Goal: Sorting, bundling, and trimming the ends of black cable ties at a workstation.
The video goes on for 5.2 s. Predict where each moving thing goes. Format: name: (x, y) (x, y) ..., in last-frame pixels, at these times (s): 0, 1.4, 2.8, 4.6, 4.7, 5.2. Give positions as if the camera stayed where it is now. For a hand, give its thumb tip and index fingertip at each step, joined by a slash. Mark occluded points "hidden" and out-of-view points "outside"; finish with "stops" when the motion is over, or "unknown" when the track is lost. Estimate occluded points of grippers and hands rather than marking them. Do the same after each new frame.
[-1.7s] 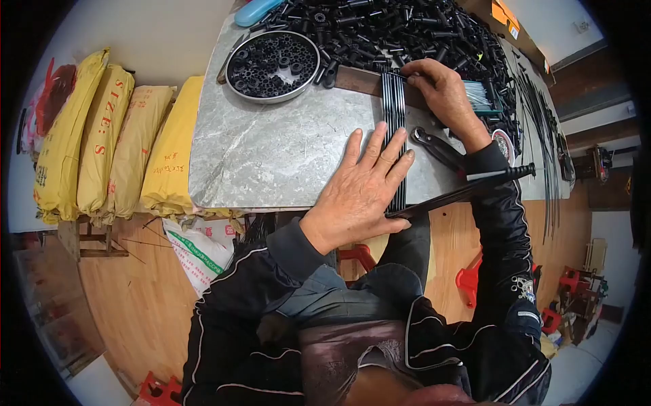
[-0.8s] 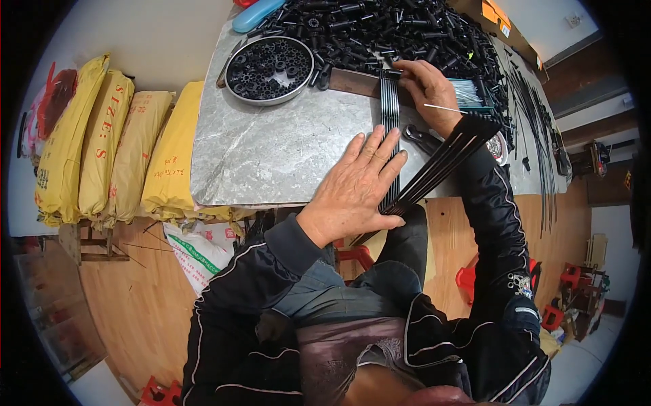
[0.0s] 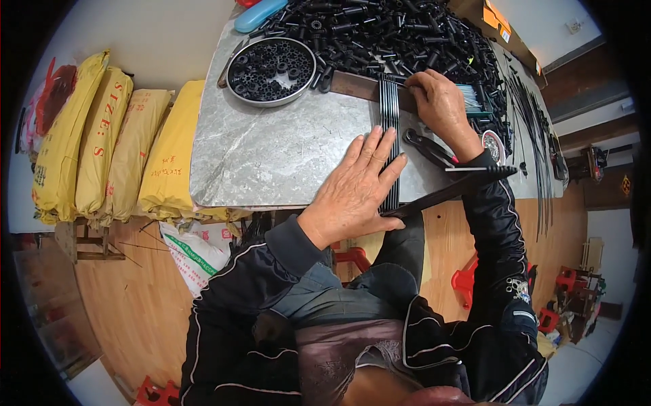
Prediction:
bundle of black umbrella ribs: (392, 173) (395, 173) (393, 189) (392, 195) stops
left hand: (396, 221)/(405, 157) (403, 216)/(405, 153) (388, 229)/(393, 168) (387, 227)/(404, 170) (388, 228)/(404, 169) unknown
right hand: (417, 88)/(413, 84) (419, 81)/(415, 78) (467, 95)/(466, 91) (412, 82)/(413, 75) (411, 84)/(412, 76) (406, 82)/(406, 76)

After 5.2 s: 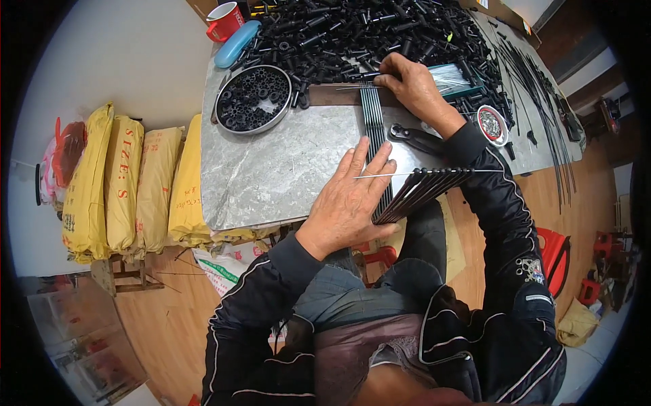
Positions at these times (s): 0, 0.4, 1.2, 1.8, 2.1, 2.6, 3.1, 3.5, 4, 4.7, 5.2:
bundle of black umbrella ribs: (389, 192) (389, 192) (388, 193) (391, 191) (392, 189) (257, 114) (378, 259) (340, 324) (428, 143) (387, 229) (431, 320)
thin silver wire: (366, 83) (368, 83) (365, 84) (369, 82) (366, 83) hidden hidden hidden hidden (397, 191) hidden
right hand: (385, 77)/(384, 71) (388, 78)/(381, 71) (383, 78)/(377, 67) (392, 73)/(385, 61) (403, 70)/(392, 59) (372, 135)/(360, 124) (397, 274)/(395, 273) (380, 315)/(370, 296) (369, 255)/(367, 229) (372, 297)/(369, 287) (559, 326)/(496, 320)

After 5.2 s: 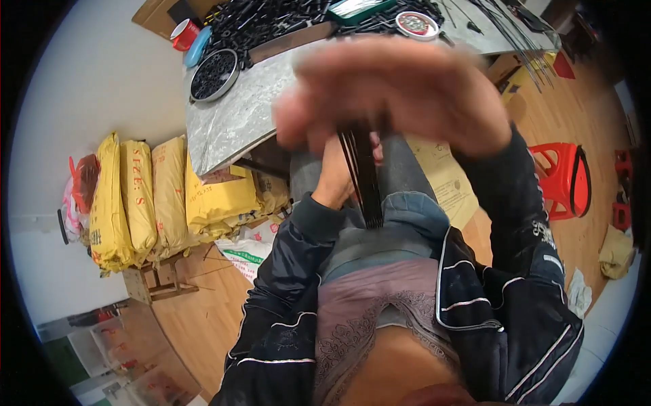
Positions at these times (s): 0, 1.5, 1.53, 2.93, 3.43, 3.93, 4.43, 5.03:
bundle of black umbrella ribs: (361, 167) (365, 192) (365, 194) (411, 187) (412, 189) (367, 215) (371, 198) (381, 188)
thin silver wire: hidden (349, 116) (347, 118) hidden hidden (315, 142) (346, 116) (362, 115)
left hand: (343, 113)/(377, 126) (350, 129)/(358, 120) (348, 129)/(356, 122) (379, 195)/(381, 199) (382, 192)/(389, 197) (336, 143)/(343, 144) (358, 119)/(363, 120) (374, 120)/(375, 110)
right hand: (439, 43)/(314, 62) (351, 157)/(341, 164) (350, 156)/(340, 164) (389, 156)/(377, 163) (381, 149)/(372, 161) (429, 171)/(384, 192) (370, 139)/(373, 136) (388, 138)/(395, 139)

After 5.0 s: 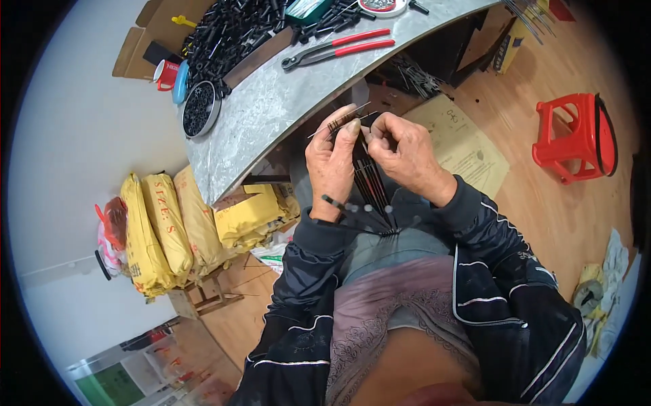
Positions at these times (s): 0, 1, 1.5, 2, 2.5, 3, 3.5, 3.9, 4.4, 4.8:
bundle of black umbrella ribs: (374, 193) (373, 192) (373, 191) (371, 190) (371, 196) (367, 196) (357, 193) (363, 180) (366, 153) (363, 144)
thin silver wire: (340, 120) (338, 123) (339, 123) (337, 122) (331, 121) (344, 116) (337, 123) (343, 116) (356, 108) (354, 103)
left hand: (352, 124)/(353, 110) (354, 125)/(355, 112) (352, 125)/(352, 113) (351, 124)/(350, 111) (344, 123)/(348, 112) (306, 122)/(346, 108) (281, 116)/(340, 124) (257, 91)/(296, 94) outside (233, 6)/(234, 9)
right hand: (374, 138)/(381, 136) (377, 134)/(382, 136) (376, 135)/(379, 136) (371, 133)/(377, 137) (366, 134)/(369, 138) (343, 148)/(335, 154) (334, 157)/(326, 161) (335, 148)/(330, 153) (347, 131)/(338, 142) (344, 128)/(337, 137)

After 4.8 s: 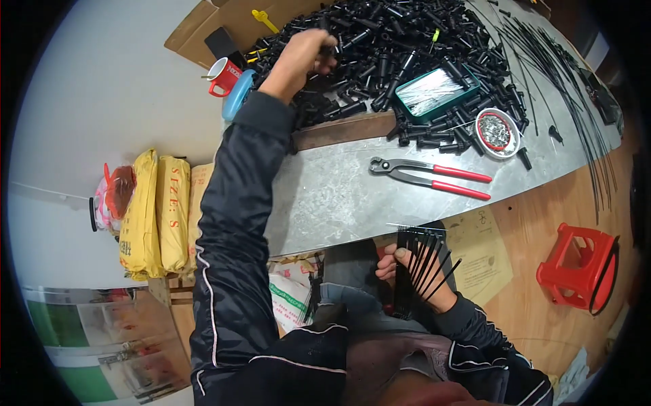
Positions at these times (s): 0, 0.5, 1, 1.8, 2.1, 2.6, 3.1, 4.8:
bundle of black umbrella ribs: (409, 272) (402, 280) (400, 289) (408, 283) (408, 283) (407, 284) (402, 296) (379, 323)
thin silver wire: (417, 226) (410, 237) (406, 235) (416, 232) (415, 229) (413, 231) hidden (393, 258)
black plastic tubular runner: (327, 49) (368, 69) (314, 70) (364, 78) (366, 88) (358, 84) (355, 140) (323, 245)
left hand: (331, 41)/(331, 46) (370, 78)/(361, 69) (333, 72)/(323, 71) (355, 84)/(367, 72) (368, 101)/(372, 84) (367, 96)/(364, 81) (377, 162)/(372, 160) (352, 248)/(359, 235)
right hand: (399, 251)/(387, 251) (391, 261)/(379, 259) (392, 261)/(381, 259) (400, 255)/(390, 253) (401, 253)/(390, 250) (399, 254)/(389, 254) (399, 267)/(389, 266) (372, 282)/(370, 276)

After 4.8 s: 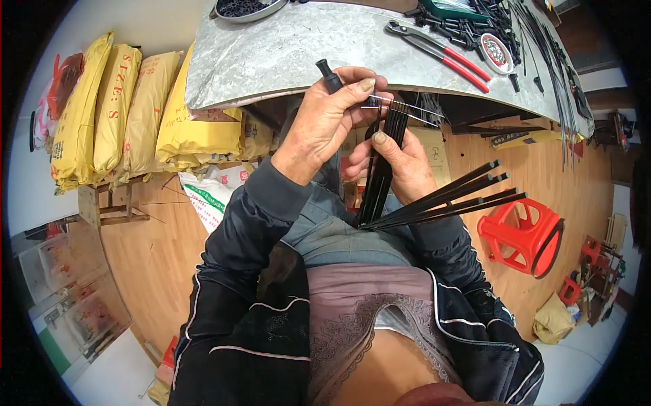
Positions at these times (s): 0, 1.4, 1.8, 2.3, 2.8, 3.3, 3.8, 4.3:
black plastic tubular runner: (330, 77) (330, 75) (328, 75) (332, 74) (328, 78) (339, 102) stops
left hand: (367, 82)/(372, 75) (366, 81)/(369, 74) (363, 80)/(368, 73) (368, 84)/(373, 78) (364, 84)/(372, 80) (376, 115)/(370, 103) (371, 115)/(368, 96) (375, 114)/(371, 95)
right hand: (378, 131)/(368, 132) (376, 133)/(369, 131) (376, 132)/(370, 133) (375, 132)/(368, 131) (370, 138)/(373, 121) (379, 137)/(379, 123) (375, 145)/(372, 148) (367, 145)/(370, 151)

